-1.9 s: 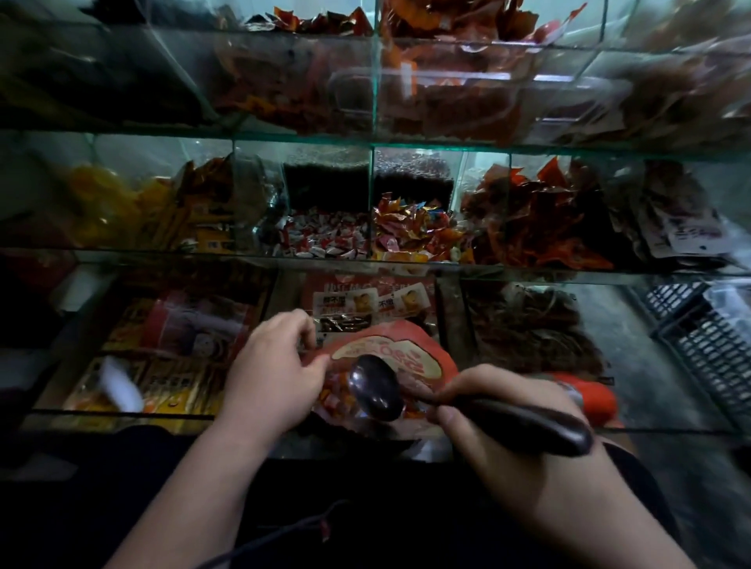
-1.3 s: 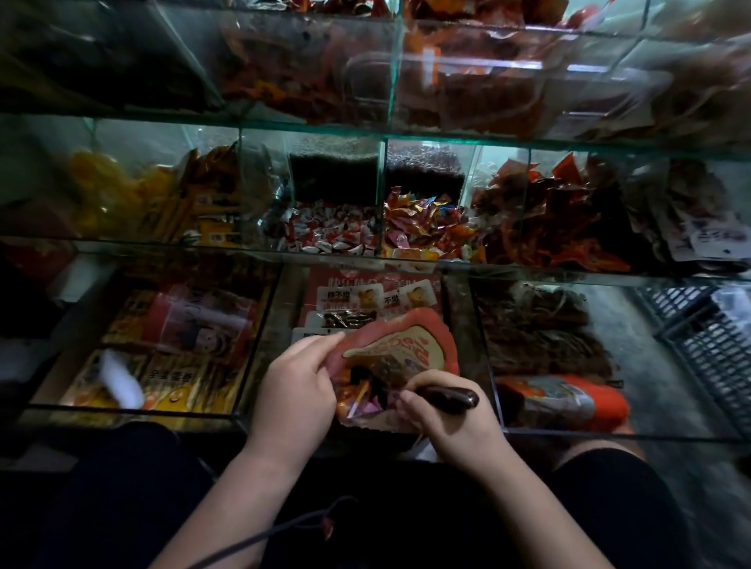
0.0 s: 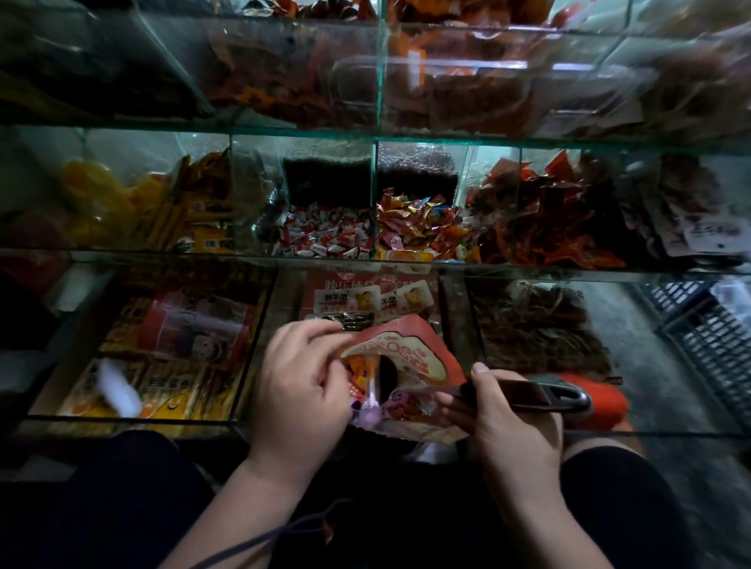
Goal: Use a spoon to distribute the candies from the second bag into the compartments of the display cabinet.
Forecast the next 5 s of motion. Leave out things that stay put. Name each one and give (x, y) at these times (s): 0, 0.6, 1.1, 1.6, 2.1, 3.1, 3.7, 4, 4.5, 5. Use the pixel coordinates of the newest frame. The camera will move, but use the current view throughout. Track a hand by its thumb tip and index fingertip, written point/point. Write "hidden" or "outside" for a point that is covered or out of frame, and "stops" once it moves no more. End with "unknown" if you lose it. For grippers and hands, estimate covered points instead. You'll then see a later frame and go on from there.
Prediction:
metal spoon with dark handle: (460, 392) (541, 390) (593, 349) (592, 233) (498, 242) (383, 396) (403, 393) (422, 378) (437, 394) (417, 389)
red candy bag: (397, 378) (400, 381) (408, 383) (408, 383) (408, 383) (389, 371) (378, 369) (376, 370) (380, 372) (373, 377)
spoonful of wrapped candies: (364, 378) (413, 357) (423, 301) (459, 189) hidden hidden hidden hidden hidden hidden
left hand: (328, 355)/(347, 337) (395, 360)/(386, 322) (401, 319)/(401, 285) (455, 192)/(457, 197) (437, 213)/(429, 198) (313, 354)/(333, 323) (307, 365)/(336, 333) (305, 363)/(333, 332) (310, 353)/(325, 330) (303, 369)/(322, 342)
right hand: (477, 359)/(461, 370) (545, 349)/(532, 360) (590, 310)/(592, 334) (615, 204)/(603, 212) (481, 243)/(480, 233) (366, 397)/(371, 402) (387, 385)/(389, 398) (423, 350)/(415, 362) (418, 379)/(416, 388) (410, 362)/(405, 380)

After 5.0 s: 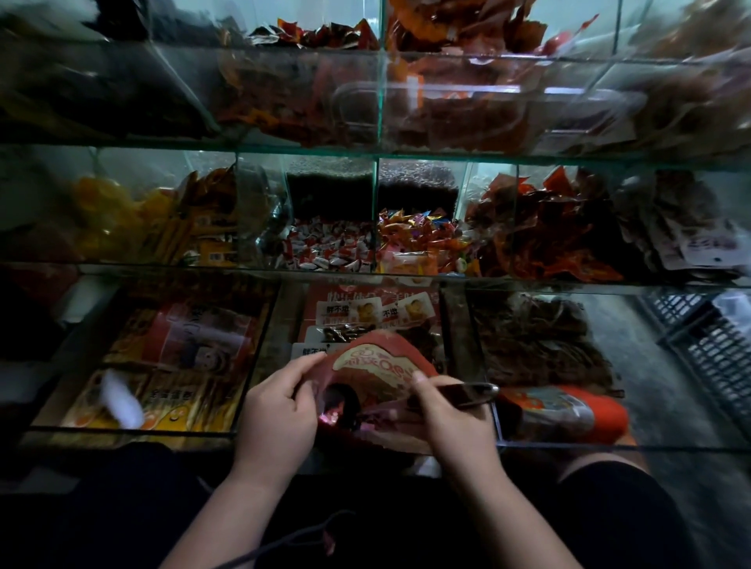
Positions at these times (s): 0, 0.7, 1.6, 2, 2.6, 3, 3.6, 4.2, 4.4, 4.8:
metal spoon with dark handle: (417, 401) (497, 383) (521, 255) (469, 258) (529, 390) (399, 396) (414, 404) (395, 411) (399, 391) (398, 401)
red candy bag: (373, 389) (397, 390) (397, 390) (397, 390) (397, 390) (382, 376) (377, 381) stops
spoonful of wrapped candies: (334, 411) (358, 369) (428, 234) (406, 252) stops
left hand: (304, 381)/(323, 354) (357, 357)/(362, 329) (404, 225)/(391, 207) (389, 266)/(377, 245) (337, 340)/(340, 320) (328, 407)/(345, 363) (335, 416)/(331, 344) (343, 418)/(333, 347) stops
right hand: (410, 375)/(405, 393) (506, 354)/(502, 369) (520, 241)/(518, 241) (459, 271)/(455, 254) (497, 386)/(502, 387) (385, 399)/(402, 406) (400, 414)/(405, 412) (388, 426)/(386, 420) (384, 389)/(394, 398) (380, 403)/(388, 410)

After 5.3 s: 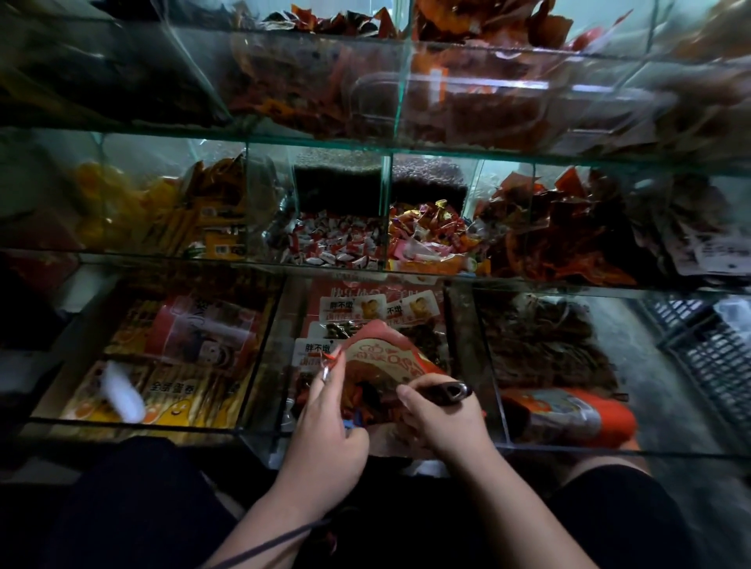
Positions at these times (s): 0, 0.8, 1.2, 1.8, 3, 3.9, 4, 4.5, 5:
metal spoon with dark handle: (417, 395) (474, 404) (504, 404) (573, 397) (528, 295) (409, 394) (411, 390) (431, 389) (505, 392)
red candy bag: (381, 381) (396, 387) (413, 399) (413, 399) (413, 399) (378, 384) (377, 386) (380, 386) (402, 397)
spoonful of wrapped candies: hidden (364, 394) (380, 386) (394, 348) hidden (429, 242) stops
spoonful of wrapped candies: hidden hidden hidden hidden hidden hidden hidden (344, 406) (412, 392)
left hand: (358, 423)/(348, 343) (351, 398)/(340, 335) (382, 383)/(381, 345) (419, 350)/(401, 325) (434, 254)/(414, 214) (314, 397)/(327, 339) (315, 399)/(325, 337) (319, 400)/(323, 339) (408, 386)/(417, 368)
right hand: (400, 389)/(402, 402) (479, 384)/(478, 394) (504, 383)/(507, 392) (549, 403)/(553, 380) (508, 299)/(512, 292) (394, 389)/(404, 400) (398, 382)/(409, 396) (431, 367)/(431, 379) (510, 360)/(506, 375)

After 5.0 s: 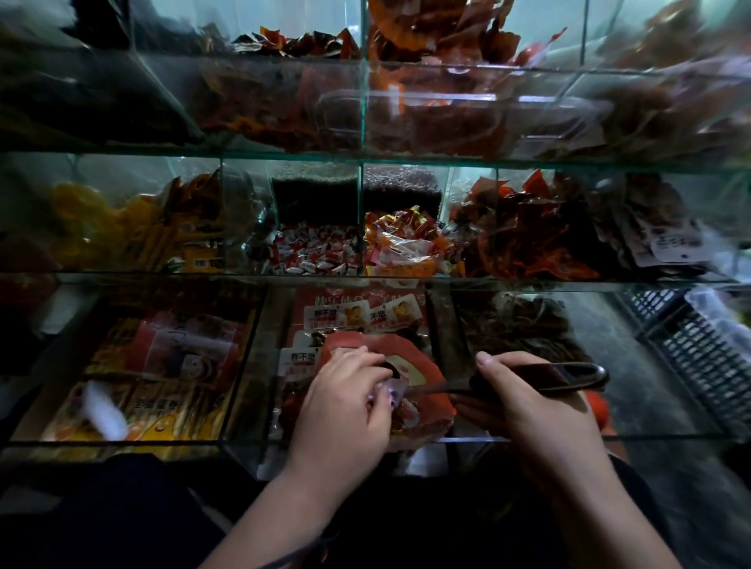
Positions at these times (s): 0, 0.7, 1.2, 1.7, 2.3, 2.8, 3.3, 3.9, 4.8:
metal spoon with dark handle: (473, 384) (503, 381) (549, 277) (441, 229) (500, 356) (362, 412) (395, 397) (480, 387) (546, 309)
red candy bag: (381, 392) (381, 392) (381, 392) (381, 392) (381, 392) (362, 384) (356, 398) (379, 402) (379, 402)
spoonful of wrapped candies: (387, 389) (376, 356) (432, 239) (407, 221) stops
spoonful of wrapped candies: hidden hidden hidden hidden hidden hidden (319, 408) (351, 375) (405, 258)
left hand: (383, 385)/(392, 367) (388, 359)/(377, 344) (446, 229)/(434, 230) (402, 247)/(396, 231) (333, 351)/(324, 358) (289, 388)/(311, 345) (285, 384)/(302, 342) (357, 379)/(350, 341) (414, 250)/(396, 224)
right hand: (477, 353)/(474, 368) (471, 384)/(490, 374) (541, 261)/(545, 261) (441, 256)/(432, 237) (490, 366)/(488, 358) (361, 430)/(351, 423) (382, 394)/(382, 384) (480, 375)/(482, 374) (546, 301)/(555, 296)

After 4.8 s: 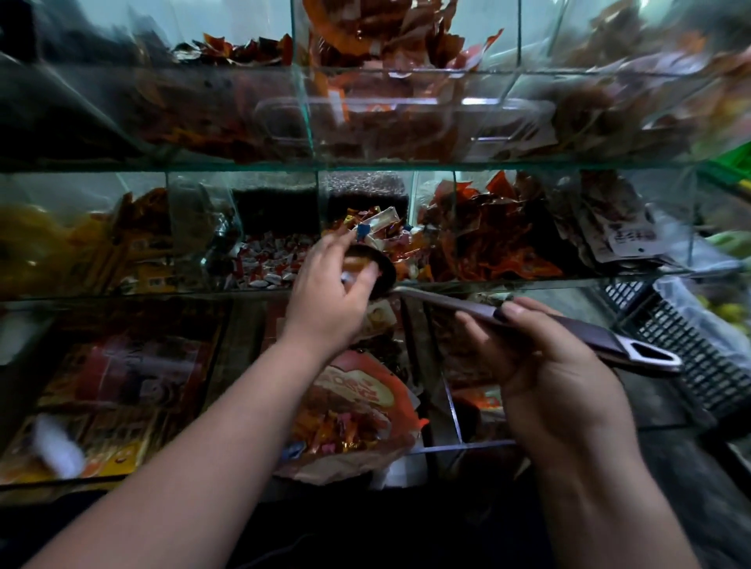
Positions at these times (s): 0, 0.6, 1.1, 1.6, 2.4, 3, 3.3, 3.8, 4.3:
metal spoon with dark handle: (499, 316) (421, 273) (423, 405) (324, 419) (413, 393) (474, 375) (483, 279) (411, 275) (422, 410)
red candy bag: (350, 418) (350, 418) (350, 418) (331, 393) (341, 410) stops
spoonful of wrapped candies: hidden hidden hidden hidden (291, 401) (346, 350) (379, 238) hidden hidden
left hand: (370, 259)/(352, 233) (339, 292)/(320, 271) (267, 369)/(260, 339) (262, 394)/(276, 396) (251, 384)/(242, 349) (350, 346)/(345, 317) (352, 236)/(335, 216) (346, 265)/(327, 251) (264, 365)/(257, 341)
right hand: (498, 307)/(506, 302) (419, 284)/(415, 272) (408, 410)/(400, 418) (318, 433)/(313, 430) (414, 386)/(415, 383) (466, 375)/(467, 360) (488, 268)/(496, 267) (403, 286)/(398, 270) (419, 421)/(409, 413)

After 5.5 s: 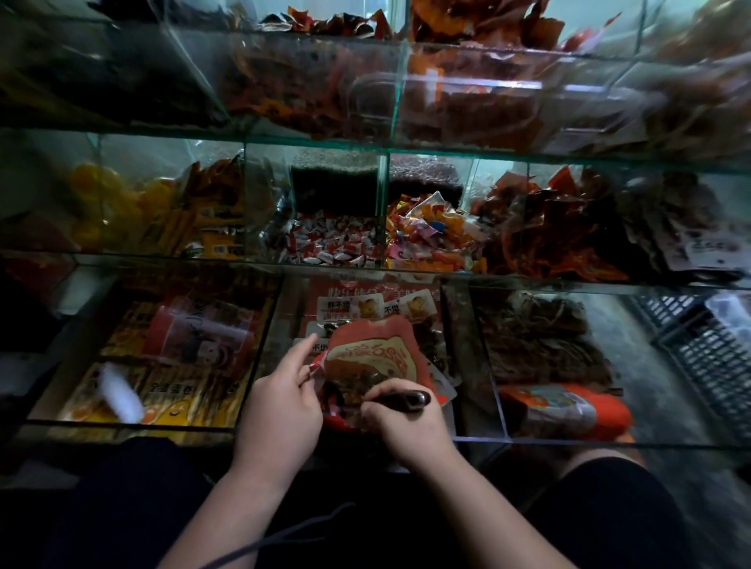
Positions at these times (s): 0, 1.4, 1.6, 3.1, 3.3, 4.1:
metal spoon with dark handle: (381, 400) (516, 388) (515, 389) hidden (464, 402) (388, 383)
red candy bag: (373, 373) (371, 383) (371, 383) (371, 383) (371, 383) (351, 371)
spoonful of wrapped candies: hidden (383, 364) (375, 364) (435, 224) stops
left hand: (307, 376)/(313, 326) (388, 370)/(377, 343) (384, 364)/(376, 335) (368, 302)/(363, 263) (306, 371)/(300, 343) (287, 367)/(295, 380)
right hand: (362, 412)/(360, 405) (509, 368)/(509, 373) (495, 392)/(507, 386) unknown

